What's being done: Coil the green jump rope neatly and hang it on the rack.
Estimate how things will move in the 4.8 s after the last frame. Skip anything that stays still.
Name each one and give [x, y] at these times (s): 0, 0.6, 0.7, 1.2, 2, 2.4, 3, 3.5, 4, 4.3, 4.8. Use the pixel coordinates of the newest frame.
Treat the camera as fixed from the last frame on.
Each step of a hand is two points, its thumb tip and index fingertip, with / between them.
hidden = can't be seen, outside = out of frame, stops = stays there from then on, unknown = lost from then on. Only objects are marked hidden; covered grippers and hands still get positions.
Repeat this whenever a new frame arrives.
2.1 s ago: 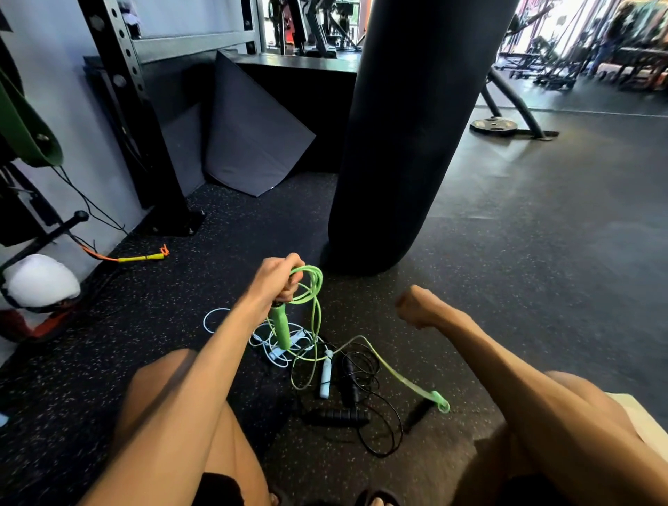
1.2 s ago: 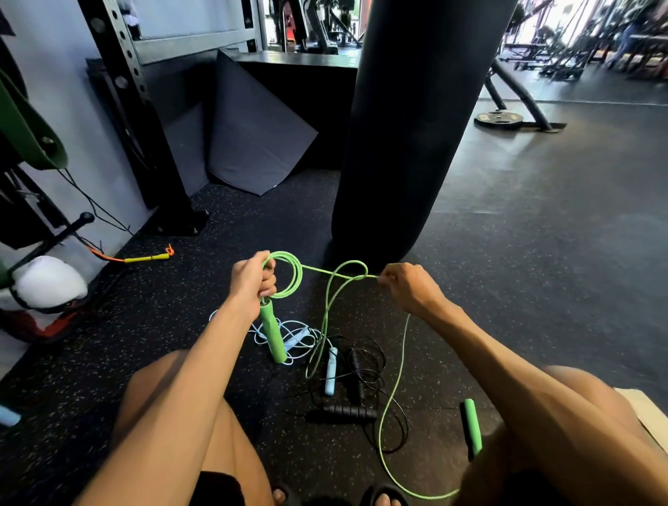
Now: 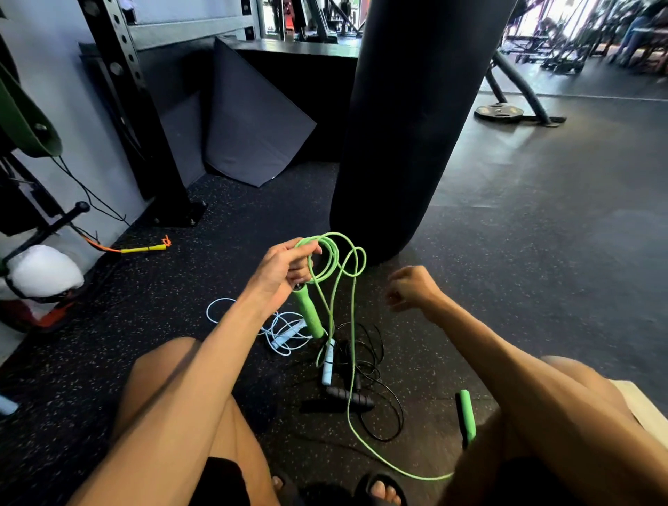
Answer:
green jump rope: [324, 276] [325, 281] [325, 281] [352, 291] [334, 281] [336, 279] [335, 279] [336, 277] [328, 276] [339, 282] [343, 305]
left hand: [316, 246]/[319, 254] [319, 252]/[320, 260] [321, 252]/[324, 261] [363, 275]/[357, 279] [346, 257]/[346, 266] [342, 252]/[346, 259] [346, 244]/[349, 257] [345, 250]/[348, 261] [325, 234]/[335, 250] [343, 275]/[330, 285] [351, 286]/[341, 301]
right hand: [393, 280]/[388, 278] [359, 274]/[362, 274] [358, 276]/[359, 282] [376, 220]/[368, 236] [358, 247]/[359, 256] [357, 266]/[361, 270] [364, 227]/[367, 241] [363, 249]/[362, 258] [343, 276]/[350, 280] [391, 208]/[387, 220] [408, 207]/[409, 221]

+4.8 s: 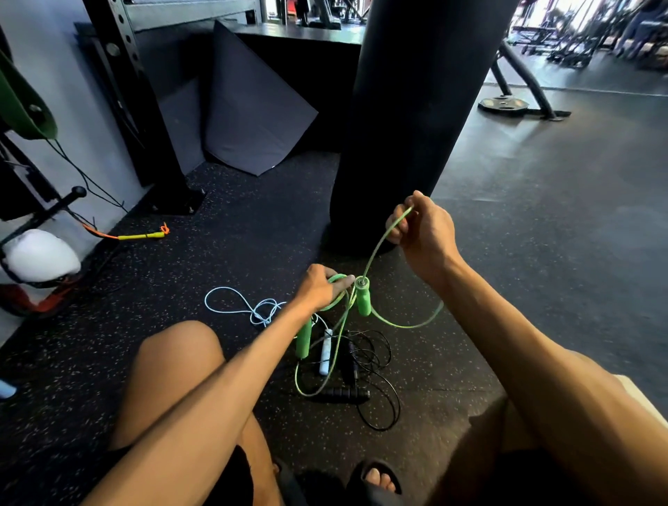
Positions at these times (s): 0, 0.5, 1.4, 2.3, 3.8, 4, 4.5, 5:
green jump rope: [342, 294] [300, 279] [329, 264] [319, 231] [237, 145] [265, 158] [329, 223] [311, 241]
black jump rope: [354, 380] [354, 380] [354, 380] [380, 323] [385, 294] [357, 339] stops
left hand: [351, 276]/[340, 291] [301, 247]/[298, 264] [318, 217]/[302, 236] [317, 208]/[326, 232] [248, 135]/[246, 145] [287, 151]/[279, 162] [346, 194]/[344, 220] [316, 211]/[306, 227]
right hand: [411, 197]/[411, 210] [427, 275]/[427, 282] [348, 279]/[356, 274] [434, 79]/[429, 69] [473, 195]/[464, 201] [435, 236]/[437, 229] [356, 221]/[348, 227] [399, 254]/[406, 233]

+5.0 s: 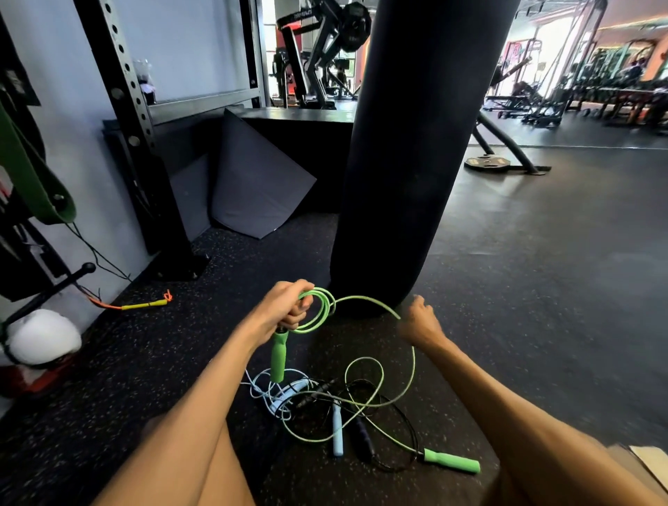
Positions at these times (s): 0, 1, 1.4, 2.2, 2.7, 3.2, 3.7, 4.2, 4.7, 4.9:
green jump rope: [311, 315] [282, 295] [304, 299] [342, 313] [299, 306] [317, 336] [339, 316] [298, 301] [316, 304] [334, 327]
left hand: [315, 287]/[305, 304] [269, 259]/[286, 266] [311, 277]/[321, 292] [328, 277]/[328, 294] [291, 268]/[307, 280] [337, 303]/[334, 329] [327, 279]/[325, 299] [281, 267]/[292, 274] [325, 284]/[330, 302] [342, 295]/[340, 323]
right hand: [399, 323]/[404, 301] [343, 339]/[345, 341] [339, 308]/[338, 316] [360, 298]/[364, 305] [336, 351]/[341, 353] [342, 303]/[343, 315] [362, 303]/[365, 307] [342, 359]/[345, 360] [333, 324]/[335, 337] [351, 297]/[351, 309]

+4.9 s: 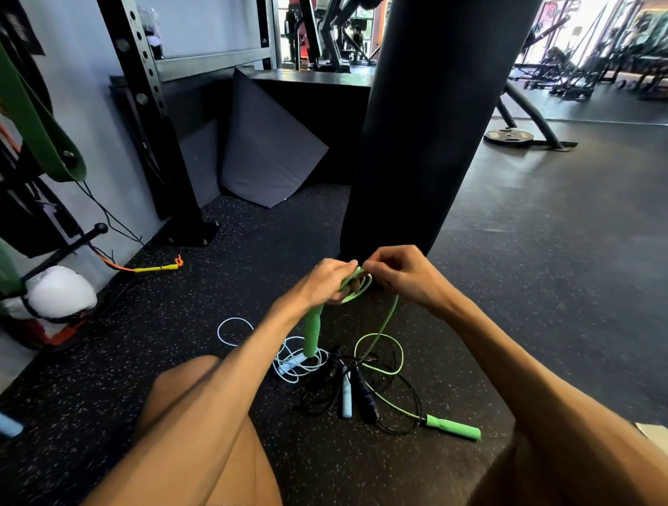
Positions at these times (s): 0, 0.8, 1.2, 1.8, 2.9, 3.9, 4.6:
green jump rope: [347, 292] [340, 270] [314, 253] [299, 256] [352, 275] [325, 257] [278, 247]
left hand: [355, 261]/[352, 289] [321, 229]/[323, 248] [287, 223]/[296, 238] [281, 224]/[290, 231] [344, 236]/[332, 256] [304, 217]/[302, 239] [281, 225]/[288, 229]
right hand: [365, 262]/[364, 274] [362, 320]/[367, 317] [374, 272]/[372, 282] [352, 316]/[357, 318] [379, 266]/[376, 272] [381, 280]/[384, 285] [339, 304]/[343, 310]

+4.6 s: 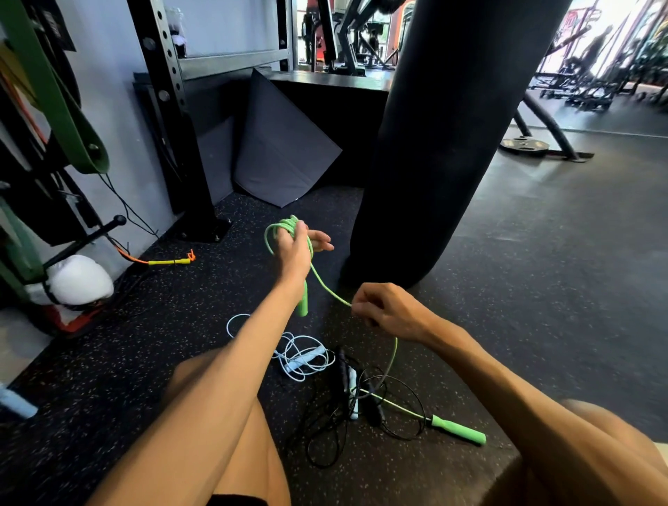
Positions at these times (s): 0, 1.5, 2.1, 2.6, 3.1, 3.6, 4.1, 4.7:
green jump rope: [295, 245] [317, 251] [341, 253] [371, 282] [336, 247] [341, 255] [370, 308] [353, 260]
left hand: [299, 224]/[305, 229] [302, 216]/[311, 228] [353, 244]/[355, 261] [369, 241]/[363, 267] [309, 214]/[323, 229] [355, 238]/[356, 253] [386, 260]/[371, 293] [329, 221]/[347, 235]
right hand: [354, 304]/[357, 310] [372, 309]/[369, 316] [364, 259]/[358, 267] [388, 251]/[394, 258] [377, 314]/[381, 327] [358, 271]/[362, 288] [398, 244]/[399, 254] [379, 296]/[382, 298]

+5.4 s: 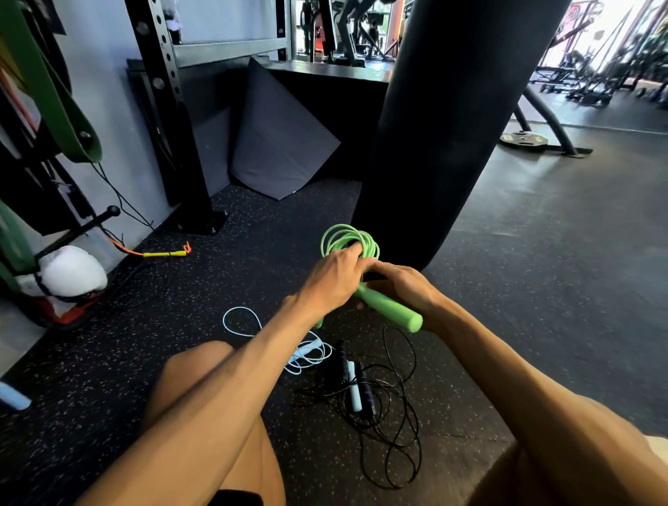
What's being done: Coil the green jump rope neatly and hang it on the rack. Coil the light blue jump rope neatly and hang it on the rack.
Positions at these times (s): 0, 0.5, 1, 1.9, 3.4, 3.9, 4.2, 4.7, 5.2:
green jump rope: [355, 256] [356, 269] [295, 256] [118, 323] outside outside stops
left hand: [370, 257]/[362, 263] [369, 279]/[360, 282] [279, 235]/[275, 234] [81, 322]/[96, 336] outside outside [51, 380]/[59, 379] [184, 318]/[186, 321] [276, 338]/[277, 337]
right hand: [372, 261]/[358, 274] [370, 260]/[358, 275] [310, 242]/[303, 258] [115, 303]/[127, 318] outside [9, 354]/[3, 351] [91, 339]/[82, 341] [211, 307]/[214, 312] [301, 343]/[303, 341]

